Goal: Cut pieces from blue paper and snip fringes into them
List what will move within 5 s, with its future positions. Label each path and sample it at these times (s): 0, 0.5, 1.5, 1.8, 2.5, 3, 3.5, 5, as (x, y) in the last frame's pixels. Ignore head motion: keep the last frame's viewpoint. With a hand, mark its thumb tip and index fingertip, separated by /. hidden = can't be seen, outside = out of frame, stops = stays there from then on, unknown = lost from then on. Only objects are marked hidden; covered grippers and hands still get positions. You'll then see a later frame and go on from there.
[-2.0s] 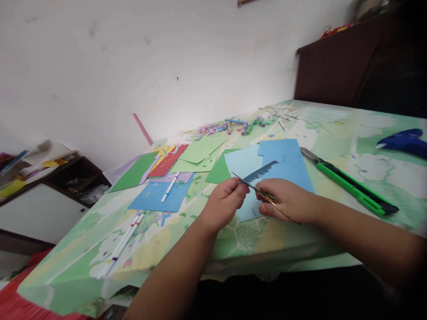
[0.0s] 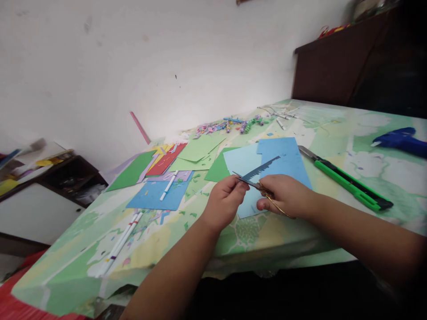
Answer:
fringed blue paper strip: (260, 169) (261, 170) (264, 171) (268, 180) (265, 173) (262, 172) (263, 171) (265, 174)
left hand: (245, 183)/(248, 190) (248, 183)/(246, 192) (246, 186)/(253, 193) (249, 191)/(250, 199) (245, 182)/(246, 196) (246, 184)/(250, 192) stops

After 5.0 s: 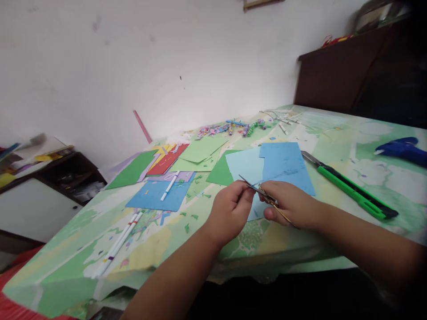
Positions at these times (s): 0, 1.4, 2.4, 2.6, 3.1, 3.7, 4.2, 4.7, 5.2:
fringed blue paper strip: (271, 178) (267, 173) (268, 174) (262, 171) (265, 175) (262, 171) (258, 173) (259, 174) (255, 170)
right hand: (257, 212)/(263, 205) (253, 212)/(269, 202) (255, 211)/(270, 203) (255, 210)/(269, 201) (253, 213)/(266, 201) (254, 207)/(272, 200) (255, 206)/(273, 202) stops

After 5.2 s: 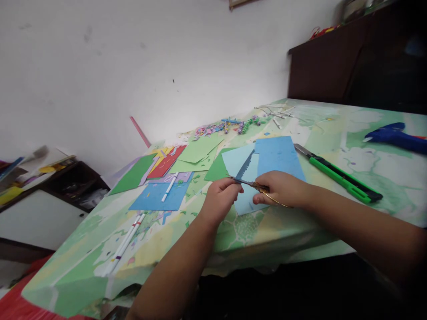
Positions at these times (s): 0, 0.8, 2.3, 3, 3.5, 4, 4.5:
fringed blue paper strip: (246, 165) (248, 167) (252, 165) (253, 168) (259, 180) (256, 177) (257, 174)
right hand: (249, 200)/(266, 195) (249, 202)/(265, 196) (244, 201)/(257, 195) (245, 204)/(256, 197) (247, 203)/(254, 196) (247, 201)/(256, 198) (247, 203)/(259, 198)

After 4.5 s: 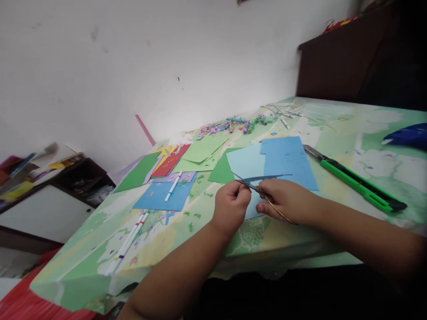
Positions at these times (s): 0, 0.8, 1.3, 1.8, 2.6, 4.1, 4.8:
gold-handled scissors: (258, 190) (293, 149) (277, 156) (280, 156) (274, 159) (280, 102) (280, 120)
fringed blue paper strip: (266, 177) (260, 177) (259, 182) (263, 181) (255, 174) (268, 113) (268, 113)
left hand: (245, 187)/(245, 198) (239, 185)/(241, 191) (242, 185)/(243, 194) (260, 183)/(261, 180) (258, 181)/(256, 181) (254, 197)/(258, 195) (266, 183)/(267, 178)
right hand: (253, 207)/(266, 202) (269, 164)/(273, 166) (262, 180)/(264, 177) (259, 178)/(265, 174) (255, 180)/(264, 176) (274, 115)/(278, 116) unknown

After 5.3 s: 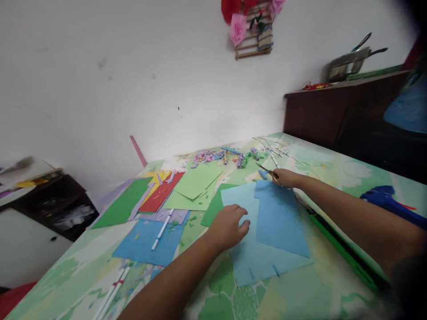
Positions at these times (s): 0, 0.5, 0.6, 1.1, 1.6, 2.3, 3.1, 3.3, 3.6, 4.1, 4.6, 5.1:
gold-handled scissors: (270, 172) (266, 170) (266, 169) (265, 149) (246, 128) (211, 148) (231, 193) (227, 201) (223, 204) (225, 206) stops
notched blue paper sheet: (279, 217) (272, 211) (269, 215) (247, 200) (244, 191) (240, 197) (178, 142) (191, 130) (197, 134) (204, 142) (210, 146) (215, 138)
left hand: (247, 221)/(248, 215) (249, 210)/(247, 201) (245, 201)/(241, 192) (230, 185)/(228, 187) (223, 180)/(222, 191) (225, 191)/(221, 197) (191, 170)/(190, 175) (192, 171)/(192, 180) (200, 174)/(201, 183) (207, 177)/(207, 186) stops
right hand: (270, 181)/(270, 179) (266, 180)/(268, 177) (263, 180)/(265, 175) (253, 156)/(260, 158) (245, 151)/(244, 145) (216, 162)/(223, 157) (222, 198)/(233, 204) (216, 205)/(228, 213) (213, 208)/(225, 216) (215, 206)/(225, 216) (216, 211)/(227, 221) (216, 211)/(226, 221)

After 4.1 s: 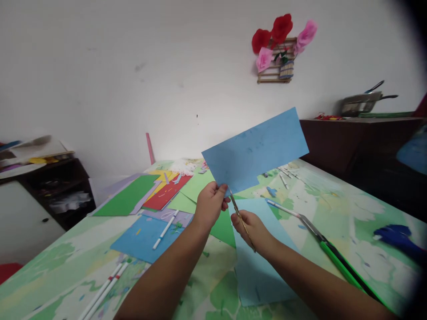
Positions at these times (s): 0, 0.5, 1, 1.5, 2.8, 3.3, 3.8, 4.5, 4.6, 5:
gold-handled scissors: (239, 216) (240, 219) (239, 219) (239, 221) (252, 197) (249, 191) (242, 200) (231, 213) stops
notched blue paper sheet: (256, 148) (260, 152) (263, 150) (259, 154) (246, 207) (241, 193) (221, 188) (239, 187) stops
left hand: (228, 184)/(226, 193) (230, 185)/(225, 195) (230, 185)/(227, 194) (231, 187)/(225, 196) (228, 189)/(225, 190) (219, 187)/(218, 184) (203, 178)/(199, 177) (216, 183)/(213, 184) stops
right hand: (230, 214)/(238, 227) (231, 219)/(239, 232) (230, 219)/(237, 232) (229, 223)/(237, 235) (241, 208)/(252, 204) (238, 196)/(248, 206) unknown

